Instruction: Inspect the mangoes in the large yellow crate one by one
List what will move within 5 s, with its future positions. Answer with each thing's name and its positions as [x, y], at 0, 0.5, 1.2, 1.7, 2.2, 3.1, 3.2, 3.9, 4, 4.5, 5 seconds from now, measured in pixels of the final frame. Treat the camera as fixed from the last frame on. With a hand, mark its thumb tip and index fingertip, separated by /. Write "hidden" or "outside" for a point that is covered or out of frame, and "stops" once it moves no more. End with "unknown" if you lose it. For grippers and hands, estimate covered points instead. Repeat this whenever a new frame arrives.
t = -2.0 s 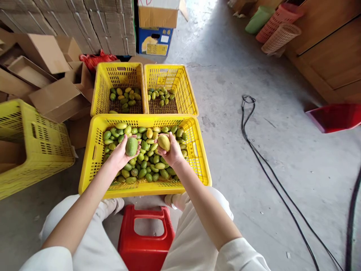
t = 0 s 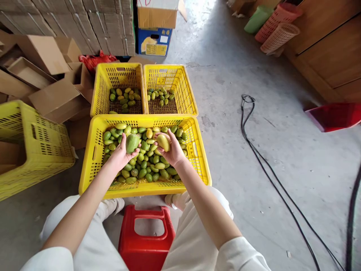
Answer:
green mango: [132, 143] [132, 147] [136, 151] [134, 150] [131, 151] [134, 149] [133, 148] [130, 144] [132, 144] [136, 144] [132, 144]
left hand: [129, 129]/[137, 137] [141, 141]/[137, 141] [142, 138]/[140, 143] [137, 137]/[137, 142] [130, 138]/[135, 139] [135, 139]/[138, 143] [132, 138]/[137, 143] [134, 132]/[132, 140] [134, 133]/[135, 136] [134, 137]/[133, 138] [128, 129]/[131, 137]
right hand: [162, 125]/[159, 133] [160, 130]/[160, 134] [155, 131]/[163, 134] [166, 124]/[159, 136] [163, 127]/[160, 131] [164, 125]/[160, 132] [164, 125]/[160, 132] [163, 122]/[155, 133] [162, 124]/[154, 131] [162, 129]/[164, 137] [162, 133]/[162, 133]

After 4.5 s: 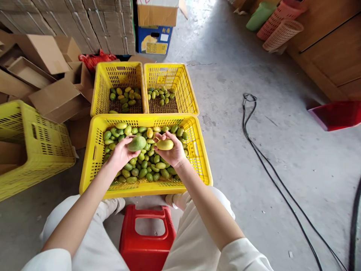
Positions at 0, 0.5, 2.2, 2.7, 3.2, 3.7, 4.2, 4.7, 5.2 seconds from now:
yellowish mango: [165, 145] [164, 141] [163, 143] [160, 142] stops
left hand: [134, 137]/[133, 138] [128, 128]/[131, 136] [129, 134]/[136, 138] [136, 135]/[135, 139] [131, 137]/[139, 137] [134, 134]/[137, 139] [139, 140]/[138, 138] [133, 132]/[137, 138] [130, 134]/[134, 138]
right hand: [163, 129]/[165, 137] [163, 132]/[162, 133] [158, 131]/[160, 135] [158, 130]/[156, 135] [159, 127]/[157, 137] [160, 130]/[158, 134] [153, 135]/[158, 133] [158, 128]/[157, 134] [155, 134]/[158, 135]

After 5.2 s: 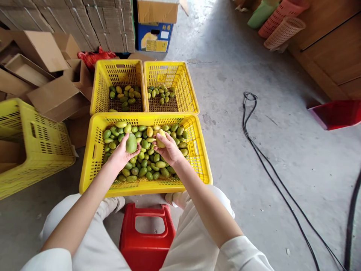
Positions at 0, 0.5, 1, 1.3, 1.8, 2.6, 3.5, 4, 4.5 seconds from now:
green mango: [131, 143] [132, 144] [132, 146] [134, 143] [134, 146] [138, 147] [134, 145] [134, 147] [133, 149]
yellowish mango: [161, 139] [162, 138] [160, 140] [162, 138] [159, 140] [160, 143] stops
left hand: [130, 133]/[134, 137] [125, 136]/[137, 137] [136, 135]/[134, 138] [131, 129]/[140, 138] [137, 134]/[139, 138] [137, 136]/[144, 139] [134, 136]/[139, 137] unknown
right hand: [155, 133]/[159, 134] [163, 125]/[157, 132] [156, 129]/[158, 134] [163, 125]/[159, 134] [153, 132]/[155, 133] [156, 131]/[156, 136] [160, 133]/[162, 132] [153, 131]/[155, 137] [153, 131]/[158, 137]

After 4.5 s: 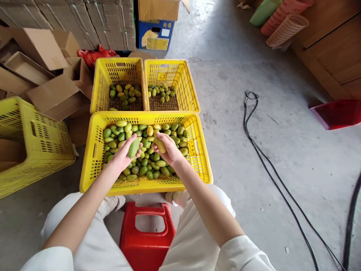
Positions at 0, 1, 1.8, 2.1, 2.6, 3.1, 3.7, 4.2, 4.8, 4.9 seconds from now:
left hand: [139, 134]/[138, 139] [135, 129]/[134, 136] [130, 136]/[139, 137] [141, 134]/[138, 141] [133, 134]/[139, 139] [138, 134]/[137, 138] [140, 135]/[139, 137] [135, 133]/[137, 138] stops
right hand: [153, 130]/[158, 136] [157, 129]/[159, 134] [152, 135]/[156, 135] [154, 131]/[155, 137] [152, 133]/[155, 135] [155, 129]/[153, 135] [151, 131]/[152, 137] [154, 133]/[155, 135] [161, 138]/[159, 133] [158, 136]/[158, 133]

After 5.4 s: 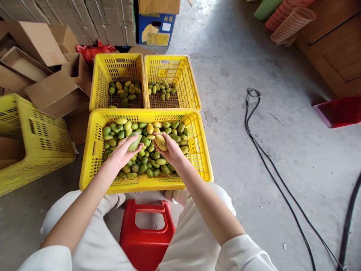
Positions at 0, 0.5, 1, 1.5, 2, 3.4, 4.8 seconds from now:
yellowish mango: [161, 142] [159, 138] [159, 138] [155, 135] [159, 141] [154, 136] [161, 138]
left hand: [140, 135]/[137, 134] [139, 129]/[139, 134] [139, 130]/[139, 134] [138, 131]/[137, 134] [136, 131]/[139, 132] [127, 127]/[134, 131] unknown
right hand: [157, 129]/[156, 134] [150, 135]/[160, 132] [160, 121]/[157, 137] [156, 127]/[155, 131] [156, 133]/[160, 131] [153, 134]/[159, 132] [161, 132]/[163, 132]

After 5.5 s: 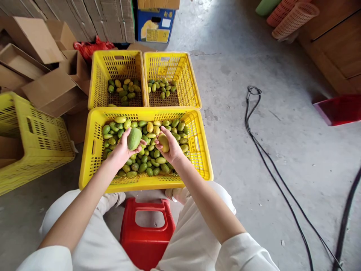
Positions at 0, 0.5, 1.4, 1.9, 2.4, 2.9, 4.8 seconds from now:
green mango: [134, 139] [134, 142] [135, 141] [138, 137] [126, 138] [132, 161] hidden
yellowish mango: [164, 142] [161, 140] [160, 139] [159, 140] [167, 139] [163, 156] hidden
left hand: [131, 125]/[140, 134] [137, 129]/[139, 137] [133, 127]/[139, 133] [138, 128]/[141, 128] [120, 125]/[128, 129] [130, 155]/[133, 155] [122, 178]/[119, 172]
right hand: [158, 122]/[161, 132] [157, 125]/[157, 133] [161, 123]/[156, 130] [156, 126]/[156, 130] [166, 131]/[167, 129] [159, 146]/[165, 148] [172, 172]/[169, 162]

